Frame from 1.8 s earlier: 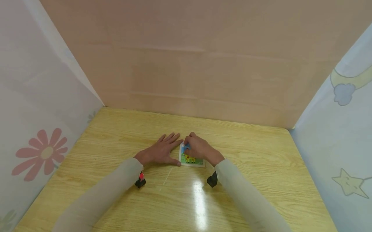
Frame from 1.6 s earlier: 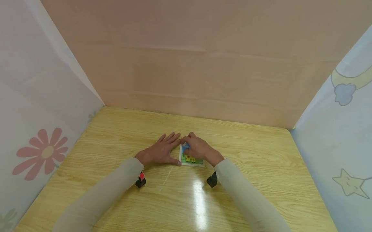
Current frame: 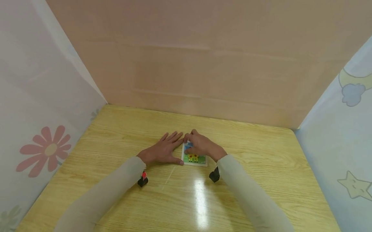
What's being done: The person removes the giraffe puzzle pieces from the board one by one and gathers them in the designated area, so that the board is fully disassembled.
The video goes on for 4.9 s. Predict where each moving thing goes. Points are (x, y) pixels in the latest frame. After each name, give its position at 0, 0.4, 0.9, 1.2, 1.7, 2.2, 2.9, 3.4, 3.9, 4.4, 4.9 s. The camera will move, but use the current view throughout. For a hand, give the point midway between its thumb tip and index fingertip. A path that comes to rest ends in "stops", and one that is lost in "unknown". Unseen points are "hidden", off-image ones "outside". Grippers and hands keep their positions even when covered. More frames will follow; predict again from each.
blue sky corner puzzle piece: (188, 145) (189, 145) (188, 144) (190, 145) (208, 144) (216, 146) (218, 147) hidden hidden hidden hidden
right hand: (187, 149) (187, 148) (188, 145) (192, 142) (212, 141) (220, 144) (220, 144) (213, 144) (200, 148) (195, 149) (194, 149)

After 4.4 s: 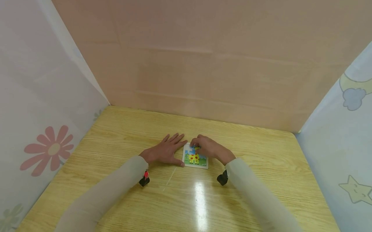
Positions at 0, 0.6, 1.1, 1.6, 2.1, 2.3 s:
giraffe head puzzle piece: (195, 148) (195, 147) (195, 147) (196, 146) (204, 145) (211, 145)
right hand: (196, 151) (195, 151) (196, 148) (198, 147) (208, 145) (214, 144)

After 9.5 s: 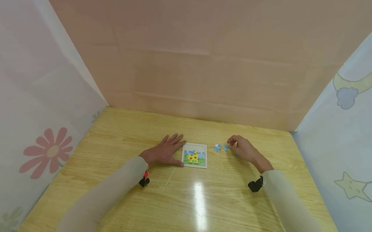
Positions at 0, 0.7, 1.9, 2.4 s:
right hand: (232, 146) (207, 150) (191, 156) (191, 156)

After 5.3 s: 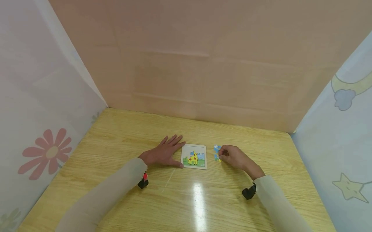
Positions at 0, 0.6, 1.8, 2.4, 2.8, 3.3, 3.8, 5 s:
giraffe body puzzle piece: (194, 156) (194, 156) (194, 155) (193, 155) (200, 153) (217, 154) (227, 159) hidden
right hand: (223, 159) (207, 156) (198, 159) (197, 155) (205, 151) (223, 152) (233, 158) (226, 158)

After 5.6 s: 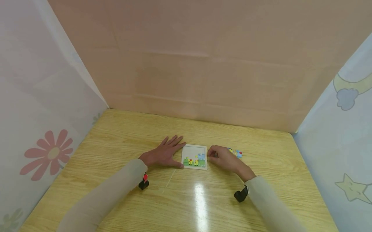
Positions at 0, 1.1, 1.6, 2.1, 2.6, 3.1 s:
sky and grass puzzle piece: (201, 157) (201, 157) (202, 157) (206, 155) (221, 157) (236, 162)
right hand: (212, 159) (207, 158) (205, 160) (209, 156) (227, 158) (241, 163)

